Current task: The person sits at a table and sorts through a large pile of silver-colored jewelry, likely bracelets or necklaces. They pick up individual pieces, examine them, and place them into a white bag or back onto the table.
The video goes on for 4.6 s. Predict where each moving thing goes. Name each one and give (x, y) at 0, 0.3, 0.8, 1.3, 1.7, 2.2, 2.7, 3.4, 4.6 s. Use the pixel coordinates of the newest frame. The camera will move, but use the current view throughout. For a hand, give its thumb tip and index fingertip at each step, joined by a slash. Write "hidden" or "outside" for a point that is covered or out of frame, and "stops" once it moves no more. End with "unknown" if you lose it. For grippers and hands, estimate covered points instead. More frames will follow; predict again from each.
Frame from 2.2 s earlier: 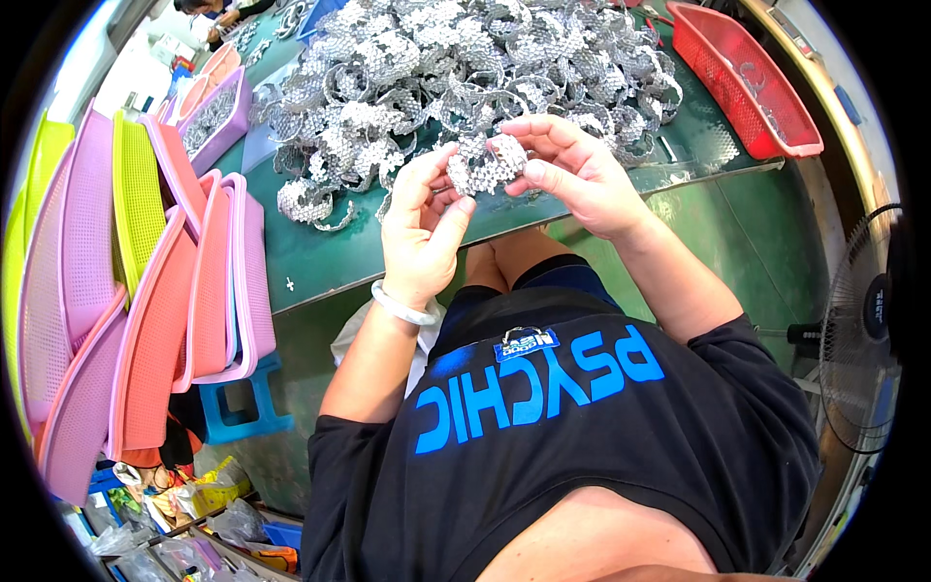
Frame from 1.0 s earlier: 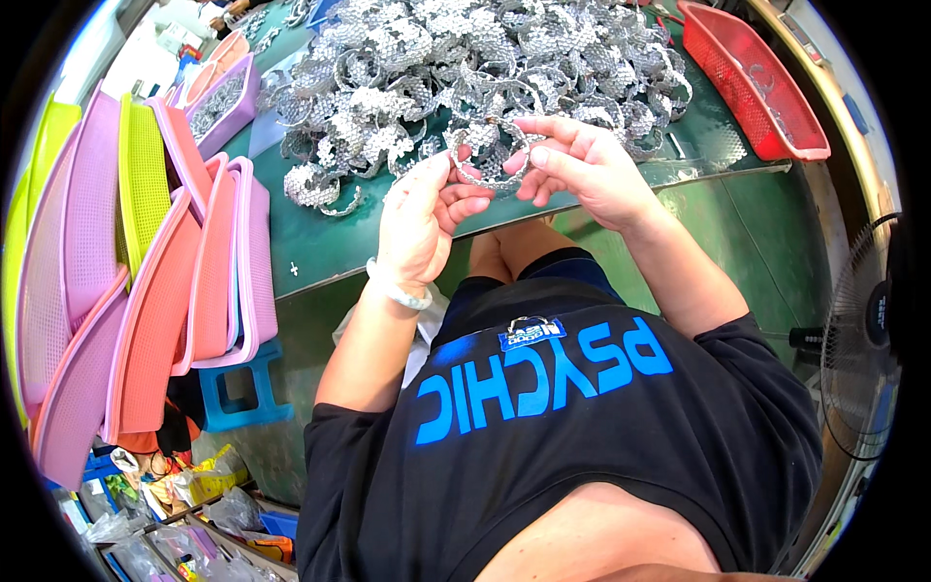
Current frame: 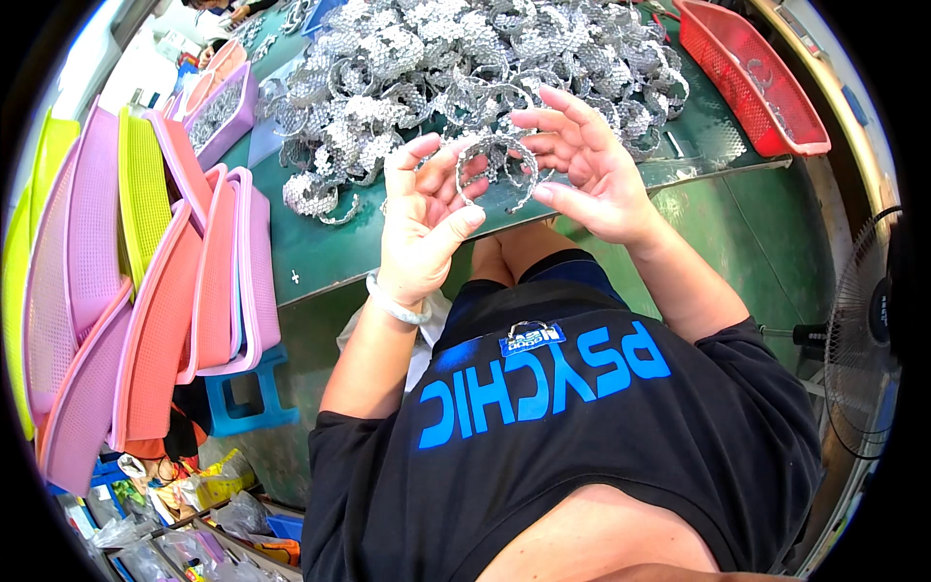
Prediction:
silver honeycomb cuff bracelet: (496, 172) (501, 170) (491, 167) (452, 171) (448, 172) (562, 129) (689, 116) (791, 123) (791, 123)
silver honeycomb cuff bracelet: hidden hidden hidden hidden hidden hidden hidden (517, 110) (481, 151)
left hand: (478, 211)/(430, 128) (484, 217)/(425, 124) (455, 196)/(456, 146) (415, 159)/(455, 136) (409, 158)/(453, 136) (435, 158)/(488, 145) (461, 190)/(482, 172) (459, 198)/(469, 178) (440, 165)/(443, 125)
right hand: (539, 192)/(543, 91) (541, 190)/(548, 90) (538, 193)/(539, 99) (518, 209)/(507, 128) (518, 212)/(506, 135) (553, 167)/(542, 111) (721, 60)/(726, 32) (520, 138)/(501, 68) (518, 160)/(487, 99)

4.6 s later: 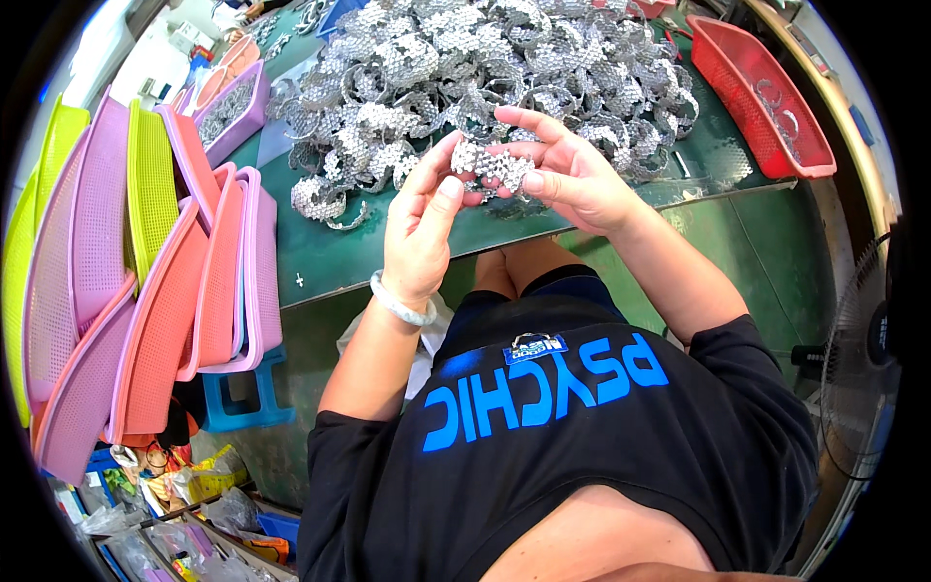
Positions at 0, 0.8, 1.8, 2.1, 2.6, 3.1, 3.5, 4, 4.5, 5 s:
silver honeycomb cuff bracelet: (492, 166) (496, 172) (486, 173) (483, 174) (477, 175) stops
left hand: (451, 179)/(455, 138) (481, 199)/(460, 150) (449, 174)/(450, 151) (436, 171)/(450, 150) (428, 167)/(453, 153) (432, 167)/(452, 155) (432, 167)/(452, 159) (431, 169)/(453, 160) (433, 170)/(454, 153) (439, 177)/(453, 146)
right hand: (528, 177)/(500, 114) (544, 187)/(502, 118) (522, 182)/(494, 139) (509, 187)/(496, 147) (496, 198)/(492, 154) (492, 204)/(489, 154) (490, 207)/(490, 155) (490, 210)/(491, 154) (490, 219)/(491, 151) (492, 229)/(493, 143)

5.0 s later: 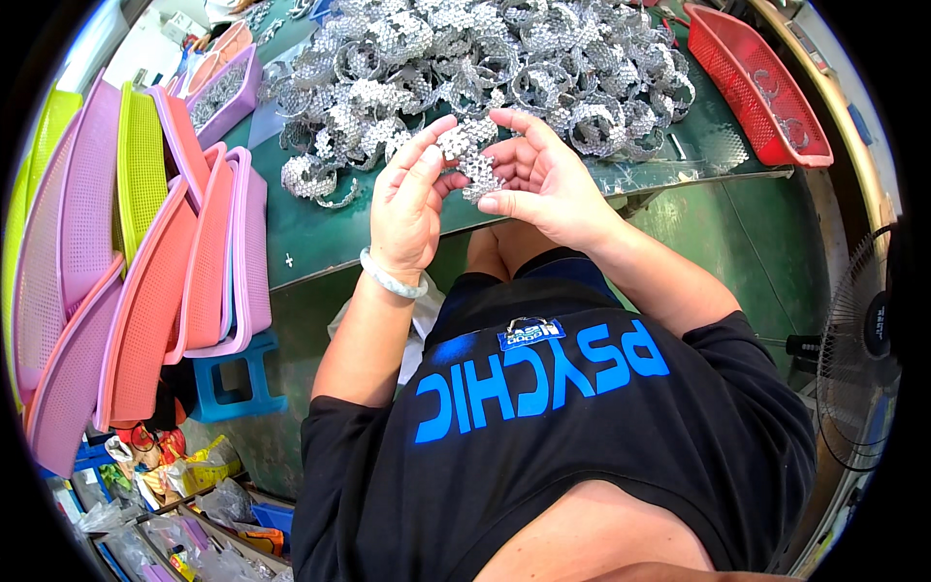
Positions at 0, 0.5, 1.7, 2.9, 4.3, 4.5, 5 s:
silver honeycomb cuff bracelet: (471, 153) (471, 155) (473, 146) (476, 147) (483, 143) (485, 141) (491, 138)
left hand: (432, 150)/(447, 119) (431, 152)/(446, 120) (482, 186)/(446, 118) (472, 171)/(445, 121) (463, 175)/(461, 142) (463, 177)/(463, 146) (487, 188)/(481, 153)
right hand: (486, 202)/(488, 118) (486, 209)/(491, 115) (483, 186)/(491, 116) (486, 190)/(493, 124) (491, 189)/(514, 96) (491, 186)/(524, 94) (499, 184)/(536, 102)

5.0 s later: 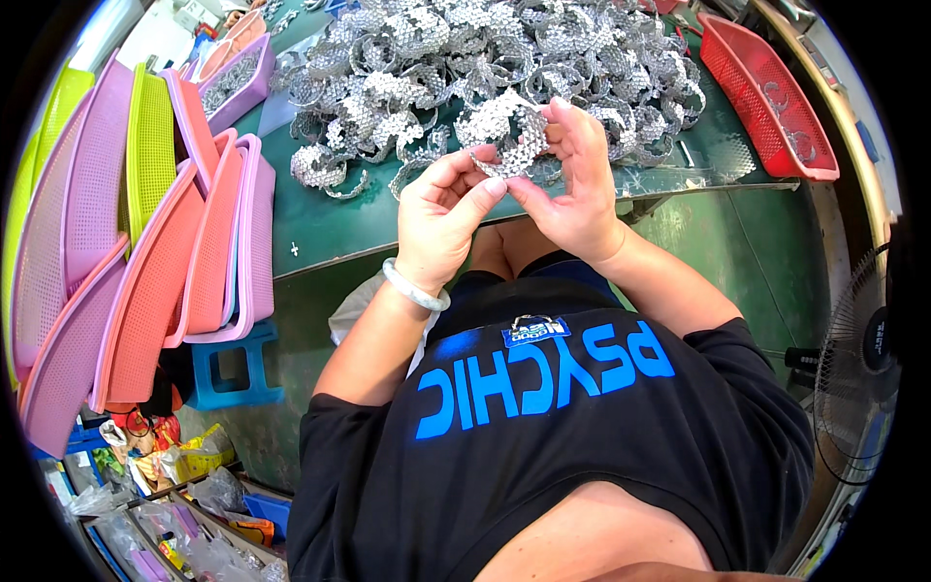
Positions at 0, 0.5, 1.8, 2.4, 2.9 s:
silver honeycomb cuff bracelet: (503, 135) (504, 135) (488, 141) (484, 144) (476, 152)
left hand: (498, 185)/(493, 150) (500, 187)/(493, 150) (497, 177)/(487, 166) (485, 182)/(479, 174) (480, 189)/(473, 177)
right hand: (509, 181)/(550, 102) (516, 181)/(559, 105) (503, 184)/(513, 109) (505, 181)/(505, 116) (497, 186)/(492, 129)

